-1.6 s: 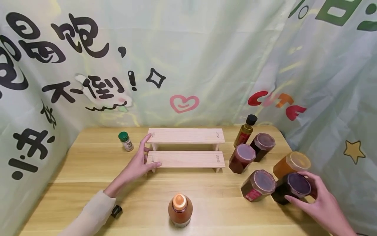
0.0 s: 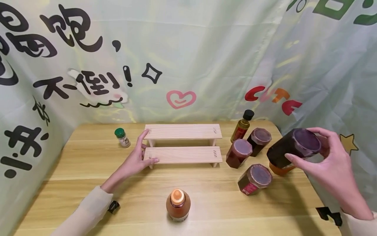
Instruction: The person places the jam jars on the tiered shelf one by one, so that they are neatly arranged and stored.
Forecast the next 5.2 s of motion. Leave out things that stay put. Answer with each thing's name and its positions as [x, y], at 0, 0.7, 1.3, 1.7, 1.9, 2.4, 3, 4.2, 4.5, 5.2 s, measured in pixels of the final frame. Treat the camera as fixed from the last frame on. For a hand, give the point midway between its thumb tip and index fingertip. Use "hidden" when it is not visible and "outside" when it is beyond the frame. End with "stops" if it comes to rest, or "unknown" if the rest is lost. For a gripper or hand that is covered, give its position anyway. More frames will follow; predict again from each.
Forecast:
dark purple jam jar with white label: [293, 148] [252, 133] [213, 123] [194, 121] [184, 122] [171, 121] stops
right hand: [302, 144] [256, 127] [216, 117] [196, 114] [185, 115] [172, 114] [170, 114] [226, 125] [241, 137] [264, 166]

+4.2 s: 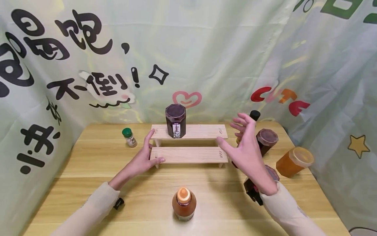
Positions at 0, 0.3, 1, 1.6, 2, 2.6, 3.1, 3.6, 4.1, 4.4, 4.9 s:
jam jar with pink label: [260, 182] [260, 182] [260, 182] [265, 179] [264, 179] [264, 176] [263, 166] [250, 153] [236, 135] [227, 128] [212, 121]
right hand: [231, 125] [247, 137] [270, 167] [268, 178] [268, 181] [271, 177] [269, 166] [258, 150] [243, 132] [233, 124] [218, 118]

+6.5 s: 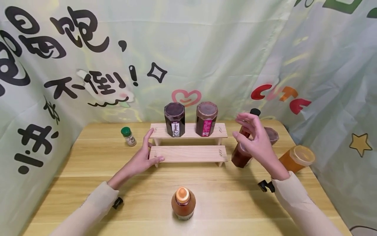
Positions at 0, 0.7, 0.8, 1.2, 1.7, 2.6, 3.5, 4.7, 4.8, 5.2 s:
red jam jar: [242, 155] [246, 153] [246, 153] [245, 153] [248, 152] [201, 149] [175, 147] [164, 146] stops
right hand: [240, 124] [251, 149] [250, 150] [250, 150] [253, 150] [206, 148] [178, 146] [177, 147] [181, 147] [200, 146]

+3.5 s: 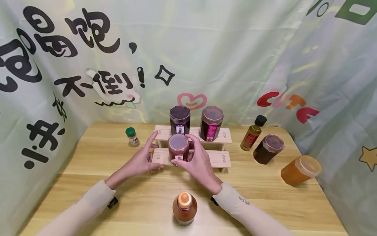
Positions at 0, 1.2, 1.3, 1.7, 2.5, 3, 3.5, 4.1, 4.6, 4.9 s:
red jam jar: [178, 150] [168, 148] stops
right hand: [182, 149] [181, 150] [185, 150] [204, 150] [264, 153] [296, 158] [317, 161] [310, 168] stops

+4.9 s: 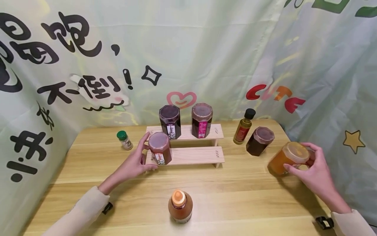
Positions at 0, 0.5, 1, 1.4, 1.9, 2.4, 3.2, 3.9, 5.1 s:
orange jam jar: [288, 159] [279, 159] [255, 157] [238, 154] [215, 151] [197, 150] [188, 147] stops
right hand: [298, 156] [288, 156] [263, 154] [245, 151] [220, 149] [201, 148] [192, 145] [196, 147] [258, 145]

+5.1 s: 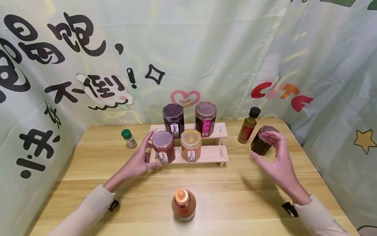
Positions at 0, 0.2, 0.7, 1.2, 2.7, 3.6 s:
dark brown jam jar: [264, 140] [264, 140] [265, 141] [266, 142] [243, 152] [224, 147]
right hand: [263, 144] [275, 140] [274, 138] [272, 139] [248, 150] [228, 144]

